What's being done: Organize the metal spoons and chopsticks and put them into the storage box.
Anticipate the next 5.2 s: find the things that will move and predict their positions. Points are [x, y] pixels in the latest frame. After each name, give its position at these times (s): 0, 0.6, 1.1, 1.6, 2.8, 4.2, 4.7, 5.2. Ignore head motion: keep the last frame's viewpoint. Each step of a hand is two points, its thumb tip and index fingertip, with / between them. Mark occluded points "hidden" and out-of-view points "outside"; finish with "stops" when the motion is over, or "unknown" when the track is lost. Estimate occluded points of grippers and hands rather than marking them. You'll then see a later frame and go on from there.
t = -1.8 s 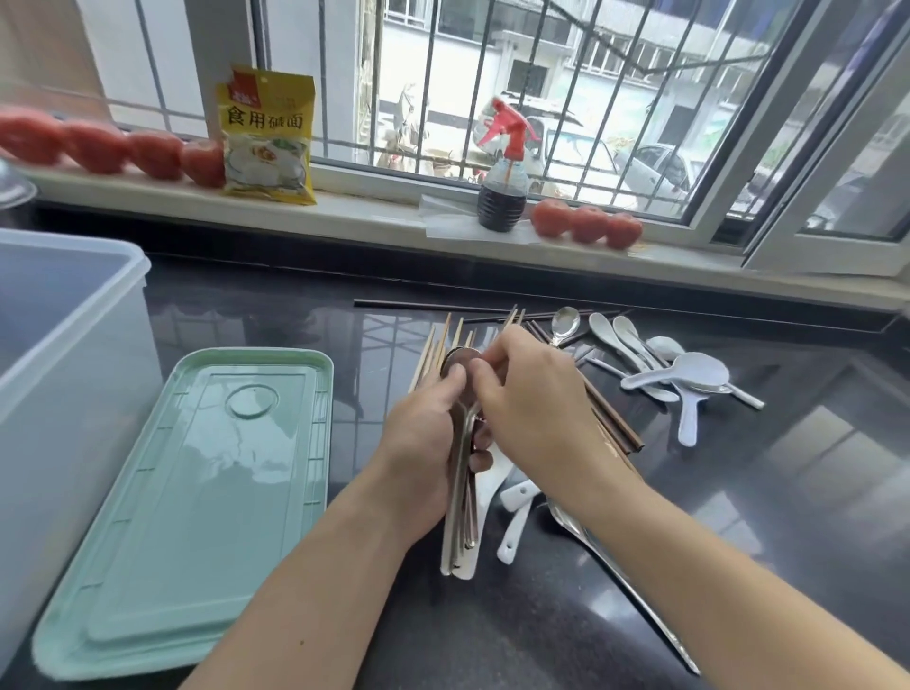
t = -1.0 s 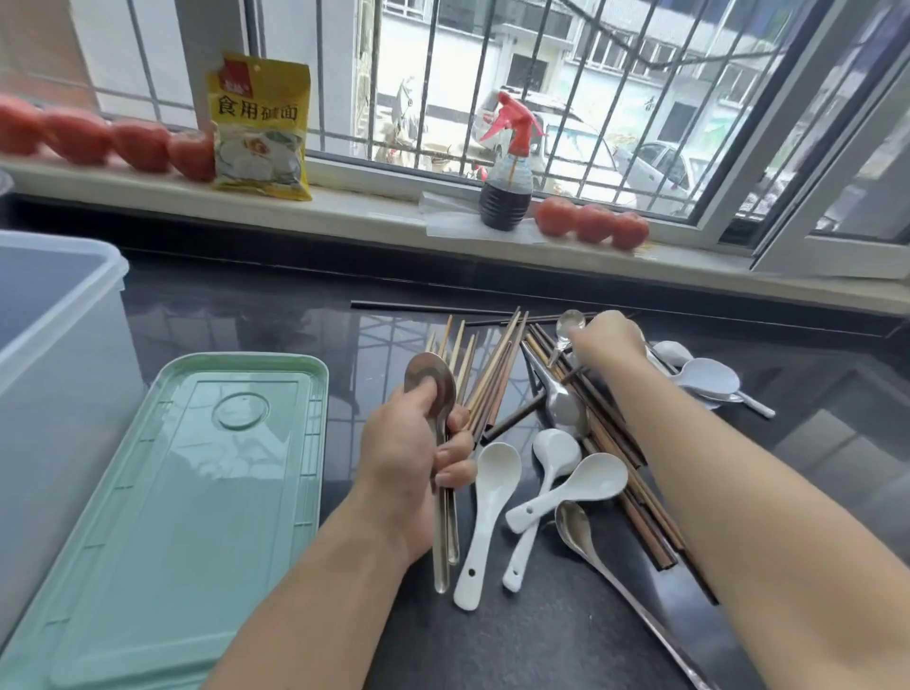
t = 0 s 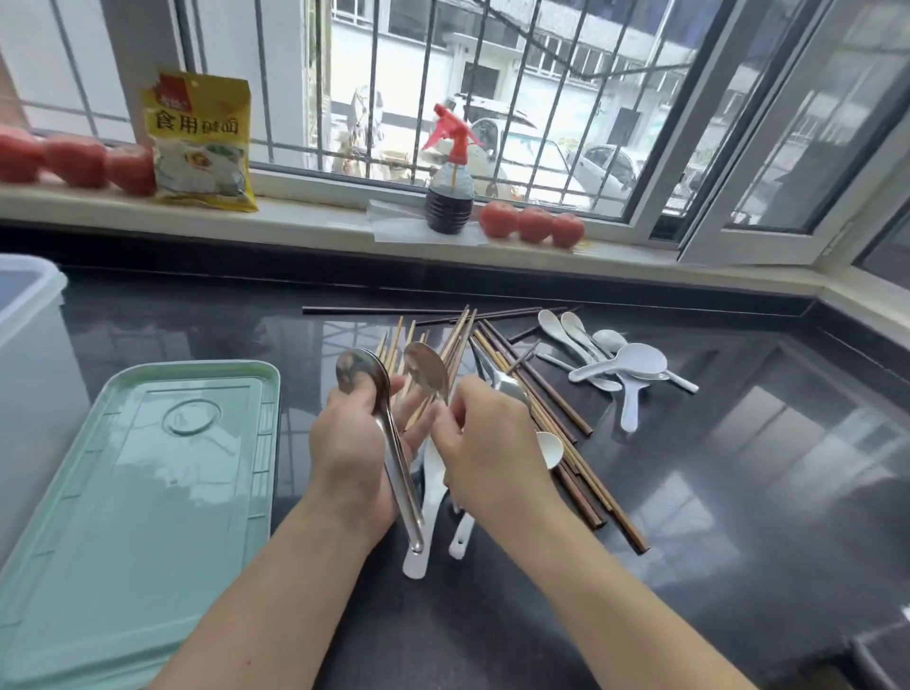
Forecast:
bunch of metal spoons: [392, 441] [394, 450] [392, 451] [420, 505] [414, 472] [408, 474] [433, 494] [435, 485]
wide metal soup spoon: [500, 378] [500, 378] [495, 329] [420, 480] hidden hidden hidden hidden
shiny metal spoon: hidden hidden hidden hidden [665, 381] [470, 435] [440, 473] [444, 471]
left hand: [362, 365]/[399, 369] [380, 376]/[412, 380] [397, 381]/[416, 384] [452, 385]/[493, 405] [434, 402]/[449, 403] [434, 404]/[454, 403] [455, 386]/[496, 402] [461, 397]/[490, 399]
right hand: [442, 402]/[454, 431] [432, 395]/[437, 439] [518, 355]/[511, 360] [487, 402]/[459, 415] [675, 374]/[676, 375] [502, 355]/[498, 345] [465, 388]/[467, 383] [476, 378]/[474, 379]

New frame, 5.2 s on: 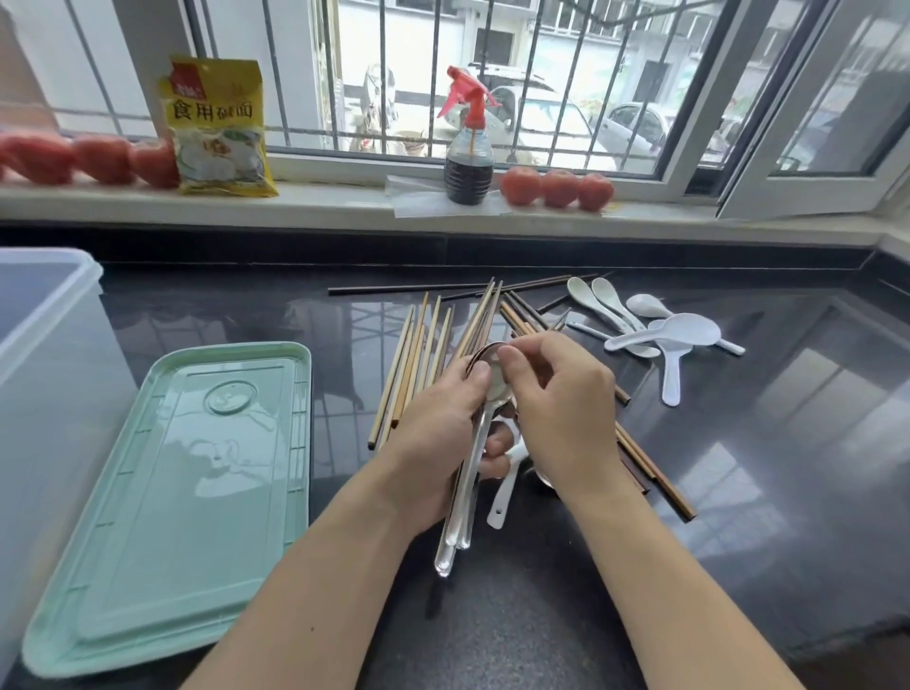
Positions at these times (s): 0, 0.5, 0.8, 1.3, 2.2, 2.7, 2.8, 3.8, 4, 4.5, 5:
bunch of metal spoons: [469, 455] [476, 456] [481, 459] [453, 440] [457, 459] [391, 599] [328, 626] hidden hidden hidden outside
long metal spoon: [546, 479] [546, 479] [546, 479] [546, 479] [595, 491] hidden hidden hidden hidden hidden hidden
left hand: [492, 366]/[522, 367] [485, 362]/[526, 368] [486, 372]/[520, 368] [483, 363]/[491, 364] [468, 379]/[473, 381] [371, 439]/[433, 440] [279, 442]/[371, 439] unknown
right hand: [506, 347]/[504, 347] [535, 337]/[526, 353] [517, 347]/[503, 366] [601, 321]/[578, 345] [548, 400]/[543, 410] [348, 453]/[390, 419] [267, 456]/[305, 432] unknown

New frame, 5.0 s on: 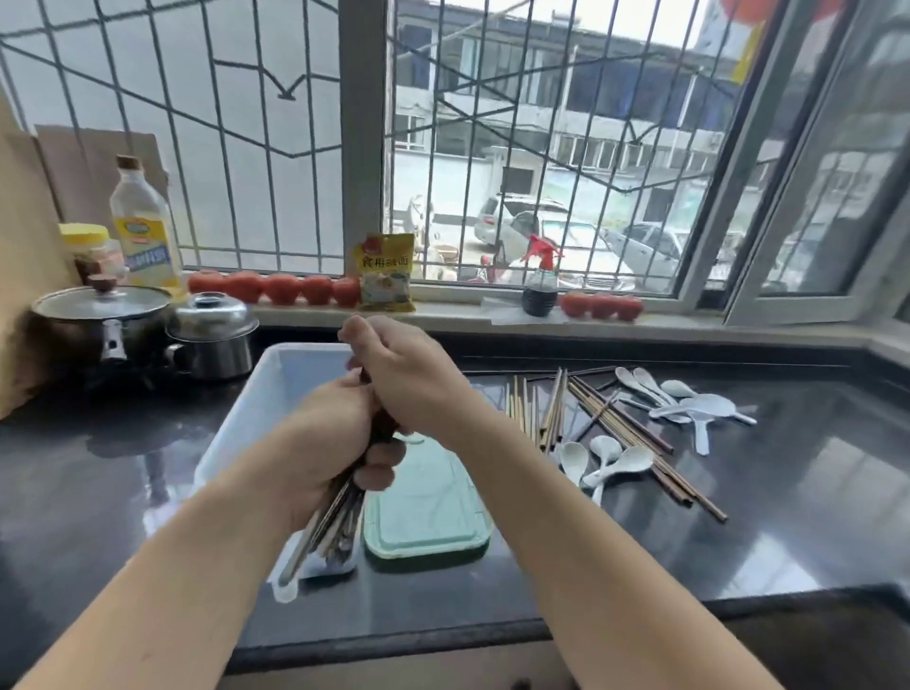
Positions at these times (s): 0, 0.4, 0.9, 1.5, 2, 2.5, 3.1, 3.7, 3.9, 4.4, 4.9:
bunch of metal spoons: [348, 477] [407, 481] [318, 432] [227, 425] [187, 424] [269, 402] [271, 404] [243, 386] [245, 386] [251, 386] [254, 387]
metal soup spoon: hidden hidden hidden [231, 391] [302, 357] [340, 451] [340, 451] [340, 451] hidden hidden hidden
metal soup spoon: hidden hidden hidden hidden hidden hidden [265, 380] [316, 430] [341, 444] [336, 455] [334, 449]
left hand: [390, 394]/[407, 393] [457, 447]/[455, 423] [359, 391]/[357, 392] [256, 353]/[262, 354] [188, 367]/[189, 375] [265, 386]/[271, 368] [292, 367]/[294, 359] [227, 355]/[229, 348] [225, 357]/[228, 349] [236, 362]/[234, 350] [239, 362]/[240, 352]
right hand: [354, 320]/[343, 348] [431, 346]/[417, 385] [330, 289]/[333, 313] [242, 311]/[265, 331] [322, 288]/[311, 293] [338, 409]/[334, 406] [289, 331]/[302, 342] [321, 396]/[322, 390] [344, 420]/[337, 403] [340, 421]/[346, 410] [332, 389]/[332, 393]

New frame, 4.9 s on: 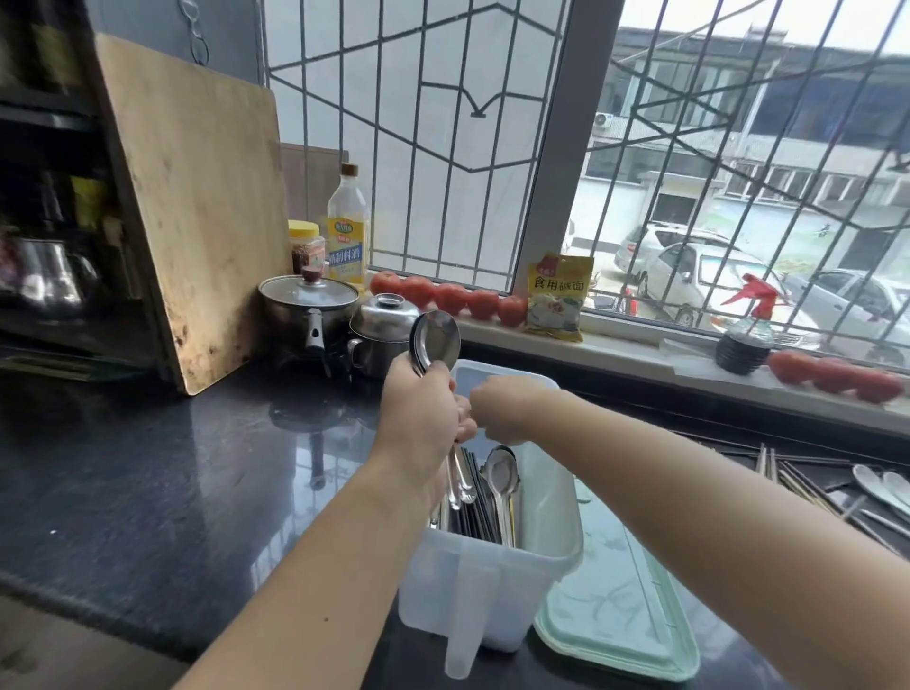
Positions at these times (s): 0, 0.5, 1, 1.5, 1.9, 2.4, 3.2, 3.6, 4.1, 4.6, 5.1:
bunch of metal spoons: [448, 408] [458, 413] [428, 407] [439, 408] [441, 411] [446, 411] [445, 411] [428, 407] [434, 414] [445, 411] [460, 413]
metal soup spoon: hidden [467, 394] [493, 454] [499, 494] [504, 493] [499, 489] [499, 489] hidden hidden hidden hidden
metal spoon: hidden hidden hidden hidden hidden hidden [480, 337] [496, 473] [493, 489] [504, 491] [504, 491]
left hand: [437, 378]/[442, 368] [472, 373]/[480, 369] [410, 338]/[431, 352] [417, 345]/[437, 365] [419, 349]/[438, 366] [443, 384]/[441, 376] [435, 331]/[456, 366] [408, 339]/[426, 359] [417, 345]/[432, 359] [444, 346]/[456, 366] [477, 352]/[492, 365]
right hand: [501, 417]/[503, 423] [475, 333]/[481, 337] [495, 405]/[493, 401] [500, 450]/[494, 435] [504, 462]/[503, 450] [480, 350]/[488, 362] [520, 277]/[510, 277] [499, 453]/[504, 435] [517, 457]/[519, 452] [488, 330]/[495, 358] [488, 335]/[493, 349]

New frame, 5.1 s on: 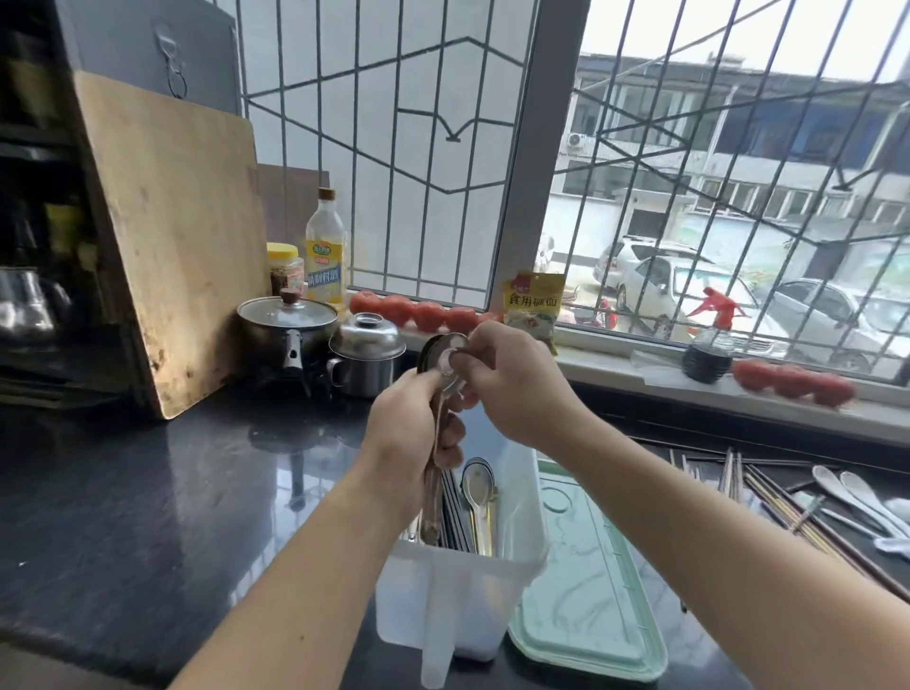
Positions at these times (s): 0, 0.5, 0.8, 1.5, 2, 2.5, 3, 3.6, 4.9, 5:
bunch of metal spoons: [432, 430] [404, 422] [389, 425] [404, 423] [424, 429] [428, 424] [395, 424] [407, 427] [382, 428] [386, 432]
metal spoon: [441, 413] [451, 410] [483, 471] [481, 503] [484, 501] [484, 501] hidden hidden hidden hidden
metal spoon: hidden hidden hidden hidden hidden [453, 412] [469, 477] [474, 494] [473, 505] [473, 505]
metal spoon: hidden hidden hidden hidden hidden hidden hidden hidden [487, 370] [479, 419]
left hand: [448, 370]/[462, 383] [386, 364]/[413, 372] [369, 373]/[382, 384] [390, 370]/[397, 387] [433, 382]/[442, 391] [442, 375]/[464, 389] [371, 369]/[387, 385] [390, 373]/[407, 382] [354, 362]/[386, 361] [352, 364]/[384, 366]
right hand: [459, 354]/[463, 367] [479, 343]/[467, 352] [491, 427]/[487, 426] [479, 452]/[478, 448] [450, 335]/[458, 364] [465, 359]/[462, 369] [479, 440]/[477, 440] [489, 455]/[487, 454] [499, 327]/[485, 346] [483, 378]/[475, 386]

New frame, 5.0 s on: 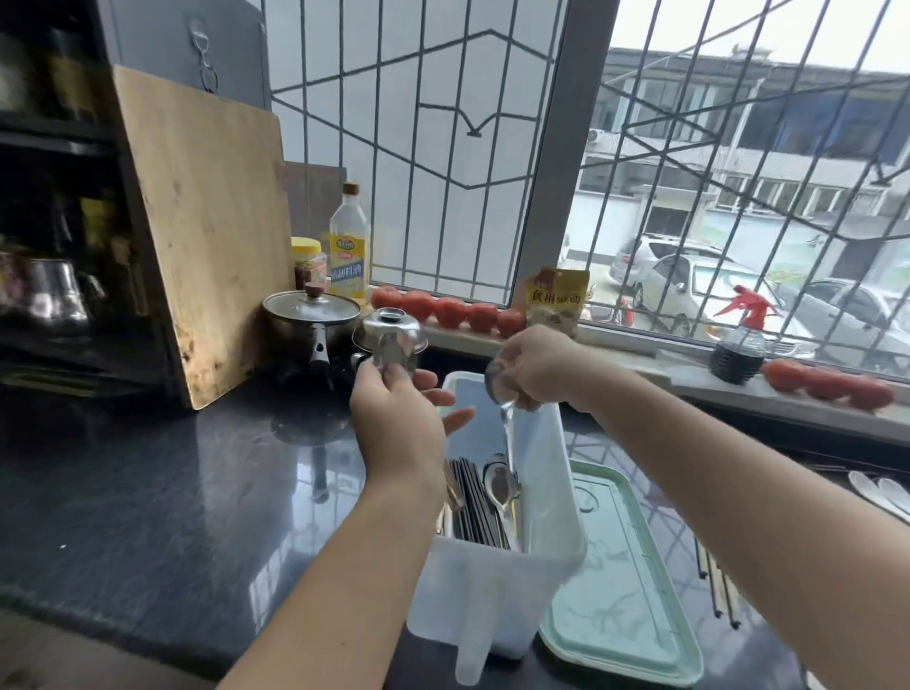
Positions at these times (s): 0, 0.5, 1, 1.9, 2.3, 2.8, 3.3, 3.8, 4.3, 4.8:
bunch of metal spoons: [418, 427] [432, 421] [436, 420] [459, 432] [435, 424] [445, 425] hidden hidden hidden hidden
metal spoon: [506, 415] [504, 501] [501, 520] [507, 505] hidden hidden hidden hidden hidden hidden
metal spoon: hidden hidden hidden [482, 385] [499, 487] [498, 503] hidden hidden hidden hidden
slender metal spoon: hidden hidden hidden hidden hidden [445, 418] [497, 419] [503, 501] [523, 500] hidden
left hand: [384, 358]/[416, 360] [402, 357]/[432, 364] [412, 349]/[439, 364] [451, 360]/[477, 376] [418, 358]/[441, 374] [439, 395]/[455, 388] [490, 379]/[489, 378] [425, 368]/[427, 348] [491, 344]/[522, 340] [834, 660]/[849, 652]
right hand: [511, 375]/[503, 383] [505, 469]/[511, 465] [496, 497]/[511, 502] [492, 325]/[495, 334] [514, 456]/[517, 456] [486, 422]/[496, 417] [496, 338]/[485, 342] [518, 463]/[518, 464] [564, 413]/[580, 422] outside

